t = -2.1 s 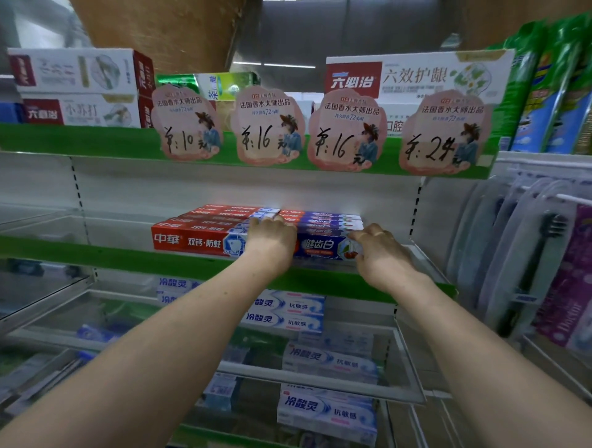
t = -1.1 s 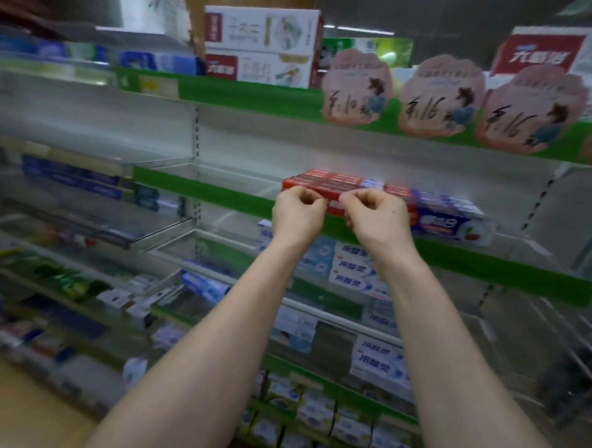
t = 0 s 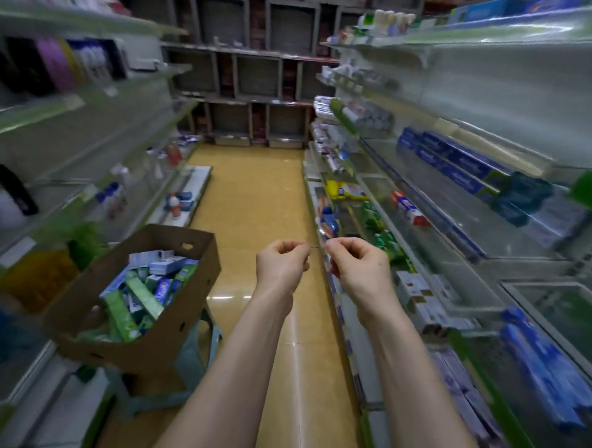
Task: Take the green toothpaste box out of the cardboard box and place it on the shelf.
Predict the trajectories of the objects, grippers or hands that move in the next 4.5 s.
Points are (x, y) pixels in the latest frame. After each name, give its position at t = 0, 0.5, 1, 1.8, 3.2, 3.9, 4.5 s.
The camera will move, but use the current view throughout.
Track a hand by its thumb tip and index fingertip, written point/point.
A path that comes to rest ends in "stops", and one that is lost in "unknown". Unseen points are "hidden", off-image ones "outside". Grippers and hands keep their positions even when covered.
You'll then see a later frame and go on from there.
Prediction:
green and blue Crest toothpaste box: (145, 296) (145, 296) (145, 296) (138, 296) (169, 191) (335, 139) outside
left hand: (309, 246)/(309, 245) (163, 256)/(164, 253) (88, 267)/(89, 264) (137, 297)/(135, 292) (149, 197)/(150, 198) (295, 139)/(293, 141) (591, 134)/(588, 139)
right hand: (327, 239)/(322, 247) (179, 228)/(176, 233) (114, 238)/(113, 243) (138, 297)/(145, 295) (164, 194)/(164, 192) (316, 140)/(323, 135) outside

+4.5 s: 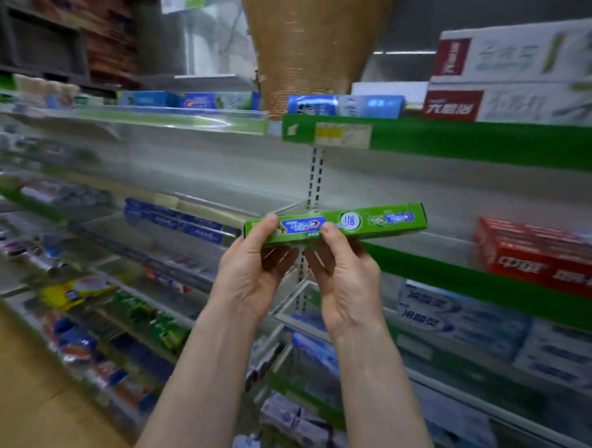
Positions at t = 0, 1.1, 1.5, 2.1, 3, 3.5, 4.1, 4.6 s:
green and blue Crest toothpaste box: (335, 224) (406, 203) (426, 208) (415, 204) (432, 219) stops
left hand: (282, 216)/(281, 218) (366, 183)/(367, 195) (385, 207)/(393, 196) (425, 201)/(431, 192) (405, 214)/(401, 203) (402, 214)/(399, 196) (402, 213)/(400, 196) (395, 204)/(394, 198)
right hand: (318, 225)/(326, 219) (458, 190)/(452, 201) (472, 213)/(465, 199) (463, 182)/(464, 185) (476, 215)/(463, 210) (476, 216)/(468, 213) (470, 214)/(460, 214) (458, 207)/(452, 209)

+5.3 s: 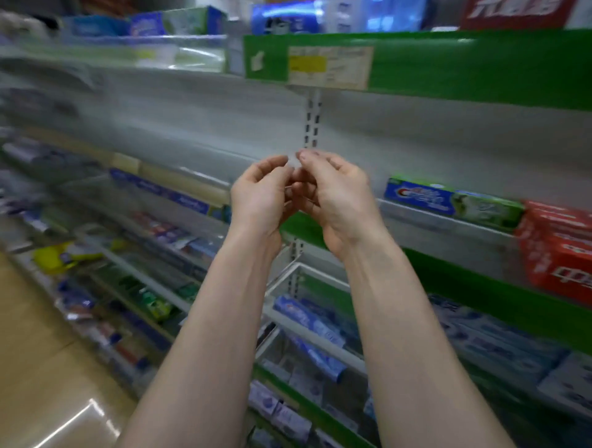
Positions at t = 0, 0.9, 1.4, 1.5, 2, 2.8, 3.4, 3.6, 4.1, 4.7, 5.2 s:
left hand: (291, 172)/(290, 159) outside unknown

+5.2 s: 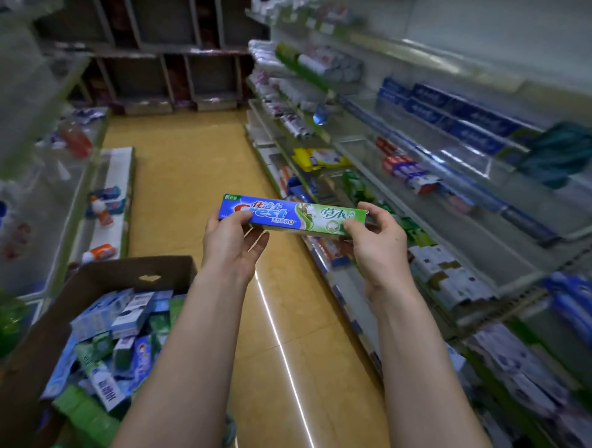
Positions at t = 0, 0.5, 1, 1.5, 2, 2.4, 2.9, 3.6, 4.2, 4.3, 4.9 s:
green and blue Crest toothpaste box: (293, 216) (533, 224) outside outside outside outside outside outside outside outside hidden
left hand: (251, 214)/(239, 208) (478, 209)/(449, 185) outside outside outside outside outside outside outside outside outside
right hand: (347, 218)/(353, 200) outside outside unknown

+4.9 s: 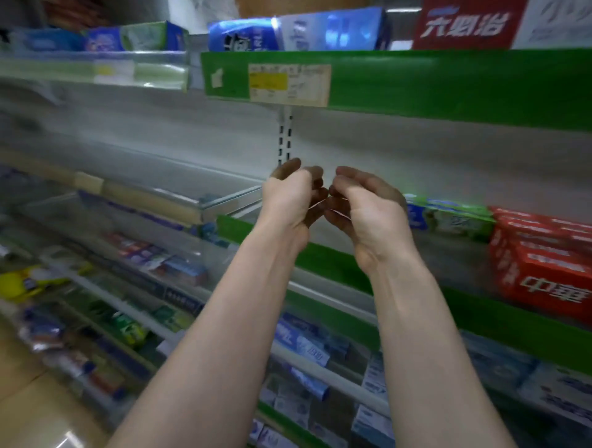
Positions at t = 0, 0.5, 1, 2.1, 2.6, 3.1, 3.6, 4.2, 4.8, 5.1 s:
left hand: (319, 176)/(304, 162) (40, 295)/(17, 284) outside unknown
right hand: (333, 179)/(332, 169) (58, 297)/(46, 296) outside unknown

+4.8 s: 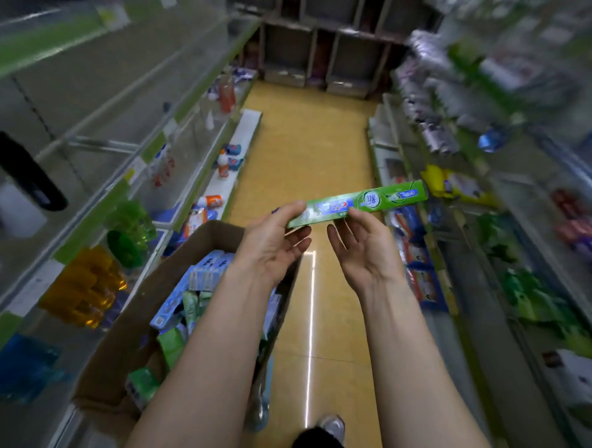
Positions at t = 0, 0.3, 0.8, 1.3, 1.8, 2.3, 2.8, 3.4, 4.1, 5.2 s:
green and blue Crest toothpaste box: (352, 204) (504, 232) outside hidden hidden hidden hidden hidden hidden hidden
left hand: (308, 206)/(302, 207) (440, 216)/(429, 219) outside unknown
right hand: (342, 212)/(345, 201) (486, 239)/(485, 222) outside unknown

